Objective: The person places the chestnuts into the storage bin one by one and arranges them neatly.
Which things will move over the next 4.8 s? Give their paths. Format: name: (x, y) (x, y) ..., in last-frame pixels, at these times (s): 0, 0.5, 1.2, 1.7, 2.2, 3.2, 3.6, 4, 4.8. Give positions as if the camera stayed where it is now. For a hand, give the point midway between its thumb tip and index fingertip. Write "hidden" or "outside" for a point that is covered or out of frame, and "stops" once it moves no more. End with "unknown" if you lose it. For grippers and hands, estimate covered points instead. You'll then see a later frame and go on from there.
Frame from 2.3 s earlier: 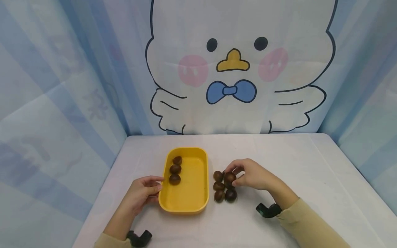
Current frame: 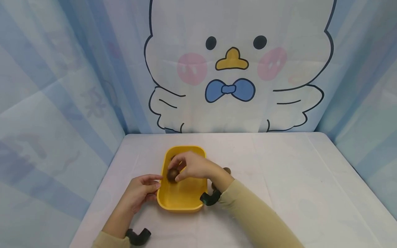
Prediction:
large reddish-brown chestnut: (173, 175) (169, 184) (169, 189) stops
right hand: (174, 175) (170, 183) (170, 189) (169, 188) (172, 182) (188, 168) (204, 165) (216, 166) (225, 167)

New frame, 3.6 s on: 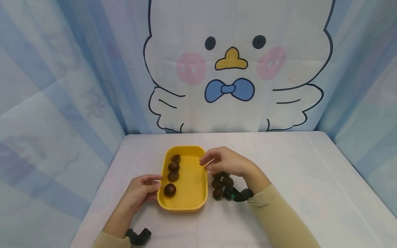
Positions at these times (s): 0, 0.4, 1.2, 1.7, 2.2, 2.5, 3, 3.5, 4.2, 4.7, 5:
brown chestnut: (226, 172) (226, 172) (226, 172) (226, 171) (228, 169) (229, 169) (222, 167) (211, 167) (189, 176) (178, 187) (173, 194)
right hand: (204, 165) (215, 166) (225, 167) (226, 170) (227, 169) (227, 168) (221, 166) (211, 166) (189, 176) (178, 188) (174, 194)

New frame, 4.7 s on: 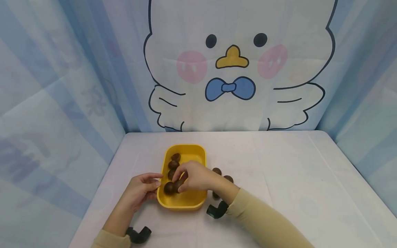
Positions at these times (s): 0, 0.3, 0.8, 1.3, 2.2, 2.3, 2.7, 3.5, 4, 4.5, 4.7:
brown chestnut: (178, 186) (173, 193) (171, 199) stops
right hand: (178, 186) (174, 193) (172, 200) (170, 200) (172, 195) (173, 194) (179, 186) (196, 175) (215, 170) (227, 173) (230, 175)

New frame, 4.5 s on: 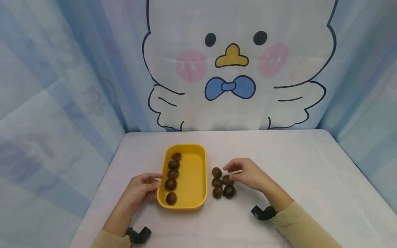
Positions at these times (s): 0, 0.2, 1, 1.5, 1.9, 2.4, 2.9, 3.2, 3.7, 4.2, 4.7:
olive-brown chestnut: (228, 180) (228, 180) (229, 180) (231, 178) (230, 175) (226, 170) (219, 162) (212, 159) (201, 154) (188, 152) (181, 153)
right hand: (228, 173) (230, 175) (229, 179) (230, 177) (229, 176) (225, 170) (218, 162) (211, 158) (200, 154) (188, 151) (181, 152)

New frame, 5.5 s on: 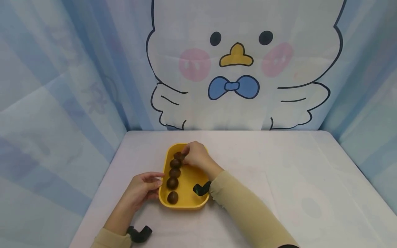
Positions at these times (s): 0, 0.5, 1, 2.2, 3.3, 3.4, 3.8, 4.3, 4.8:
right hand: (184, 158) (186, 158) (188, 153) (199, 154) (221, 166) (223, 167) (229, 175) (229, 186) (230, 193)

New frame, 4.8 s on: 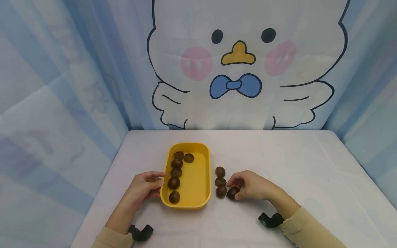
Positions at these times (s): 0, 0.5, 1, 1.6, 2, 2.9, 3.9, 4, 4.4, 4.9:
dark brown chestnut: (233, 193) (235, 191) (234, 184) (227, 178) (220, 174) (203, 162) (189, 156) (187, 157) (184, 161) (185, 164)
right hand: (232, 192) (235, 191) (233, 183) (227, 178) (220, 173) (203, 161) (189, 156) (188, 157) (186, 161) (187, 163)

